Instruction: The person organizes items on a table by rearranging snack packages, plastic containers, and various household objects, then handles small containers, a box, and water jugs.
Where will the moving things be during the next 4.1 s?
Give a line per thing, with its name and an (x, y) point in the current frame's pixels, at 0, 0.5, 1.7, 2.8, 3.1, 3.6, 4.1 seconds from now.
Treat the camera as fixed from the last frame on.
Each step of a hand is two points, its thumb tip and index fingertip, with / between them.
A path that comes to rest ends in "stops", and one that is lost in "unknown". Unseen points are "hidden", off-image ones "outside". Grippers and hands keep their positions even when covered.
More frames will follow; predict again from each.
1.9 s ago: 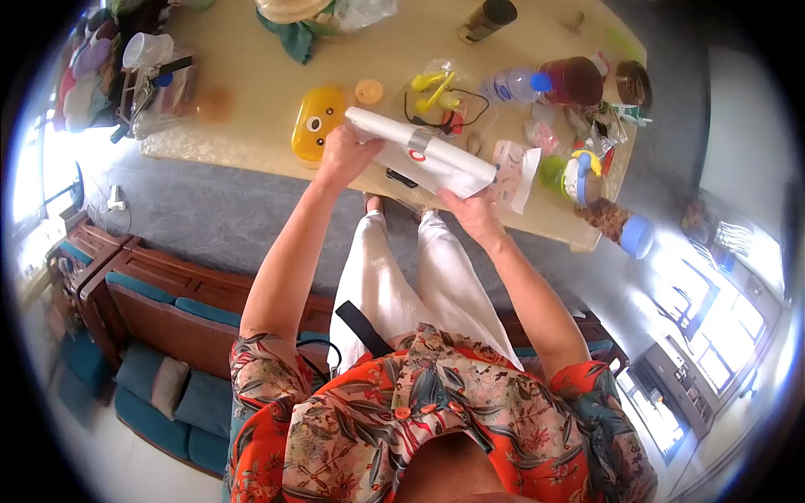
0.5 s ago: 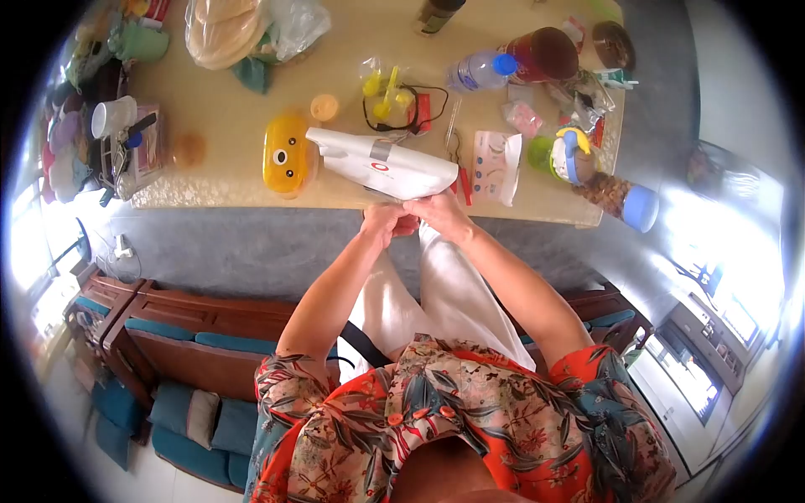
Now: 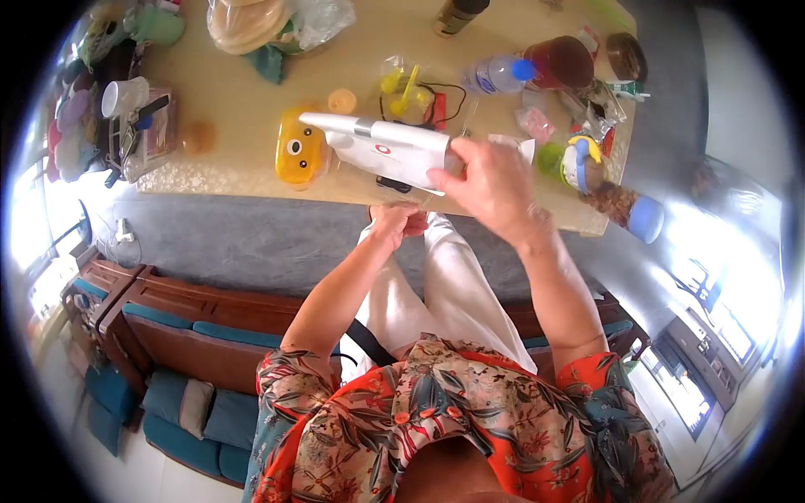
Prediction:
white and clear snack bag: (381, 148) (388, 137) (411, 166) (426, 189) (432, 190) (434, 176) (411, 174)
left hand: (420, 203)/(421, 208) (396, 200)/(396, 204) (383, 214)/(375, 191) (352, 202)/(350, 199) (388, 140)/(379, 125) (437, 81)/(437, 65) (361, 176)/(360, 165)
right hand: (435, 176)/(457, 163) (455, 147)/(470, 122) (429, 158)/(421, 169) (449, 180)/(442, 190) (459, 185)/(452, 194) (464, 156)/(451, 169) (431, 142)/(416, 143)

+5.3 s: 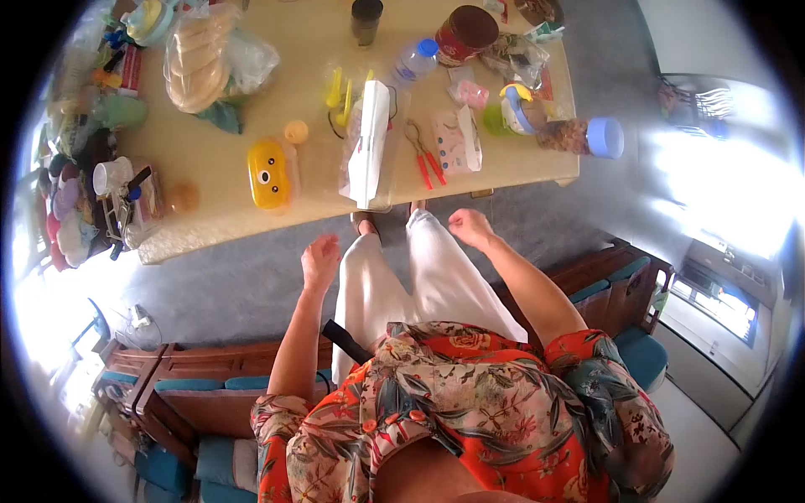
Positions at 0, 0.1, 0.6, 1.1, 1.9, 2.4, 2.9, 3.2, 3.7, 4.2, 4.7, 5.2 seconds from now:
white and clear snack bag: (367, 145) (367, 145) (367, 145) (367, 145) (367, 145) (367, 145) (367, 145) (367, 145) (367, 145) (367, 145) (372, 154) (368, 228)
clear plastic tray with yellow scoops and cords: (365, 136) (365, 136) (365, 136) (365, 136) (365, 136) (365, 136) (365, 136) (365, 136) (365, 136) (360, 137) (358, 147) (357, 211)
teal cloth: (223, 116) (223, 116) (223, 116) (223, 116) (218, 116) (226, 184) (222, 192) stops
left hand: (333, 246)/(334, 238) (331, 248)/(334, 242) (340, 256)/(342, 250) (295, 242)/(299, 235) (233, 134)/(223, 118) (244, 202)/(239, 195) (262, 174)/(260, 168) (257, 173)/(263, 168) (253, 180)/(260, 173) (229, 185)/(230, 177) (235, 232)/(238, 223) (342, 252)/(328, 224)
right hand: (449, 227)/(452, 220) (440, 233)/(441, 227) (453, 246)/(453, 240) (440, 252)/(435, 242) (317, 294)/(322, 285) (292, 227)/(303, 219) (270, 179)/(285, 173) (257, 174)/(276, 171) (305, 222)/(311, 223) (388, 191)/(388, 191) (387, 200)/(383, 199) (398, 261)/(392, 250)

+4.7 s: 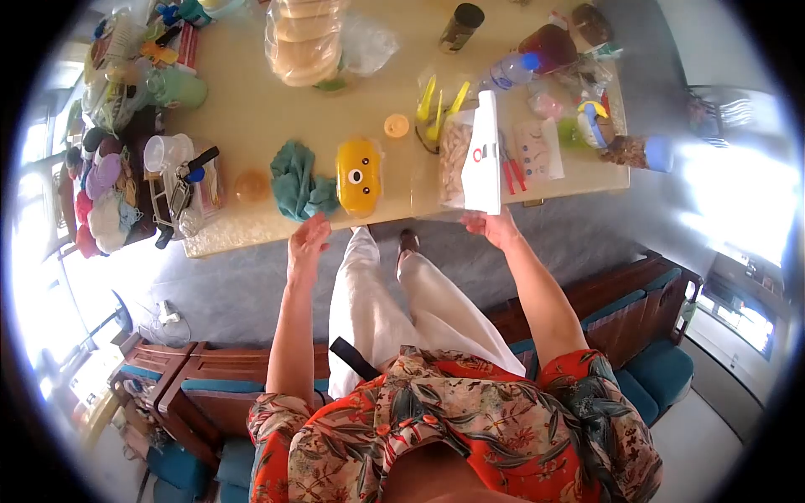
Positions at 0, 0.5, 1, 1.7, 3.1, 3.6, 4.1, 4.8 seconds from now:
white and clear snack bag: (474, 156) (474, 227) (462, 291) hidden hidden hidden hidden (195, 78)
clear plastic tray with yellow scoops and cords: (450, 148) (451, 212) (411, 236) hidden hidden hidden hidden (203, 95)
mint green baby bottle: (177, 88) (177, 88) (177, 88) (172, 88) (201, 71) hidden hidden hidden
left hand: (325, 224)/(322, 216) (437, 251)/(418, 223) (401, 310)/(369, 250) (129, 113)/(122, 97) (187, 81)/(179, 69) (242, 42)/(246, 40) (135, 109)/(142, 96) (186, 238)/(194, 241)
right hand: (477, 202)/(471, 202) (486, 262)/(479, 251) unknown

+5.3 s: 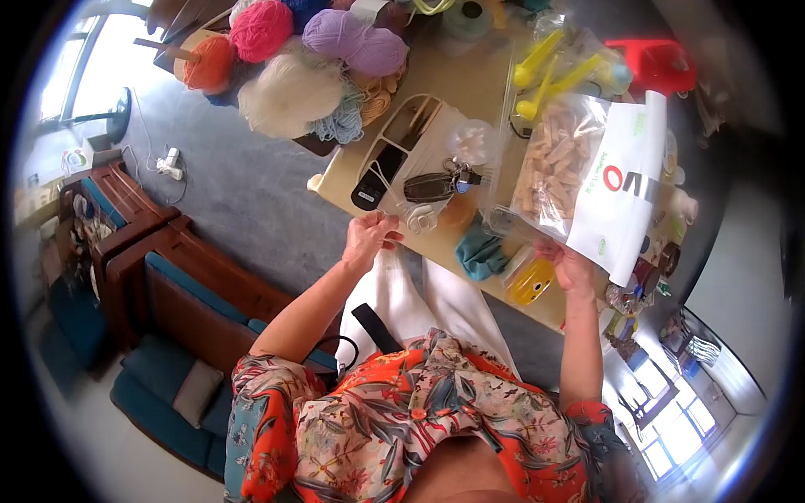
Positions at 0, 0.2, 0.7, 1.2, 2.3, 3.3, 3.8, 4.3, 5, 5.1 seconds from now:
white and clear snack bag: (589, 176) (589, 184) (593, 183) (601, 173) (572, 153) (471, 109) (474, 127) (491, 108) (475, 91) (472, 90)
clear plastic tray with yellow scoops and cords: (543, 141) (535, 147) (552, 165) (568, 170) (556, 140) (463, 87) (467, 95) (483, 88) (480, 82) (481, 80)
white desk organizer with keys and remote: (425, 162) (425, 162) (425, 162) (425, 162) (385, 202) (373, 214) (372, 215) (373, 215) (377, 210) (377, 204)
left hand: (394, 219)/(396, 223) (388, 217)/(389, 222) (402, 214)/(399, 222) (380, 216)/(384, 220) (343, 236)/(352, 234) (336, 243)/(343, 244) (335, 244)/(342, 247) (335, 245)/(341, 248) (338, 240)/(341, 242) (340, 235)/(344, 235)
right hand: (558, 232)/(549, 224) (556, 237)/(550, 226) (553, 239)/(551, 223) (560, 228)/(554, 212) (534, 216)/(530, 203) (471, 155)/(471, 148) (466, 172)/(465, 161) (486, 146)/(476, 148) (457, 140)/(455, 135) (456, 139)/(453, 135)

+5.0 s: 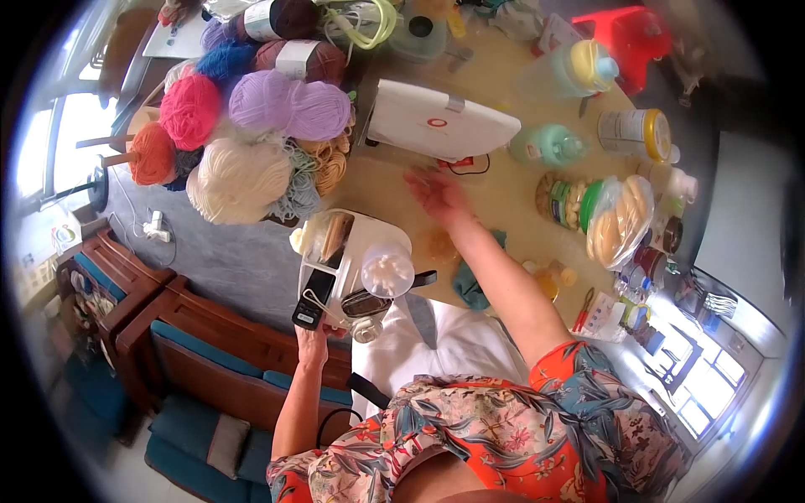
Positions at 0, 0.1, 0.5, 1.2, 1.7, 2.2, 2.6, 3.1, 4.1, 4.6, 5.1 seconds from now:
white and clear snack bag: (436, 122) (433, 122) (434, 121) (434, 121) (434, 121) (434, 121) (434, 121) (410, 136) (403, 116) (415, 111) (428, 123)
white desk organizer with keys and remote: (356, 272) (354, 267) (359, 250) (380, 211) (375, 221) (376, 221) stops
left hand: (323, 307)/(328, 306) (324, 302)/(330, 300) (328, 290)/(335, 287) (335, 258)/(343, 253) (336, 266)/(343, 263) (337, 267)/(345, 264) (336, 268)/(344, 265) (337, 268)/(346, 265) (338, 268)/(348, 265) (340, 271)/(347, 268) (338, 292)/(338, 283)
right hand: (429, 173)/(426, 167) (428, 174)/(424, 169) (439, 170)/(428, 172) (473, 181)/(469, 167) (468, 183)/(467, 163) (470, 184)/(466, 172) (524, 130)/(534, 100) (461, 169)/(455, 141) (442, 150)/(445, 131) (464, 151)/(474, 120) (516, 320)/(518, 303)

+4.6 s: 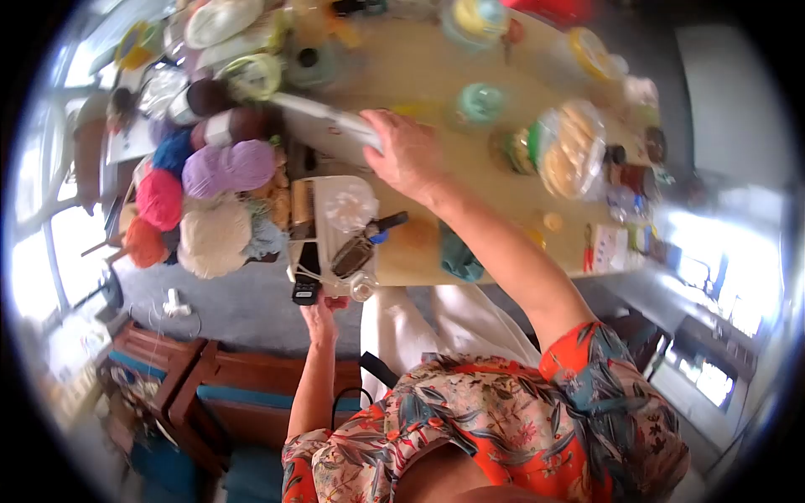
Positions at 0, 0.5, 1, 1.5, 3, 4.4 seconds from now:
white and clear snack bag: (327, 131) (342, 135) (342, 135) (342, 135) (345, 134) (358, 121)
clear plastic tray with yellow scoops and cords: (365, 138) (365, 138) (365, 138) (365, 138) (372, 140) (392, 159)
left hand: (322, 284)/(329, 280) (323, 302)/(324, 294) outside outside/(666, 502) (350, 103)/(340, 108) (397, 119)/(387, 118)
right hand: (370, 148)/(369, 119) (490, 279)/(487, 262) (563, 317)/(561, 306) (566, 312)/(564, 304) (430, 146)/(430, 147) (441, 171)/(444, 174)

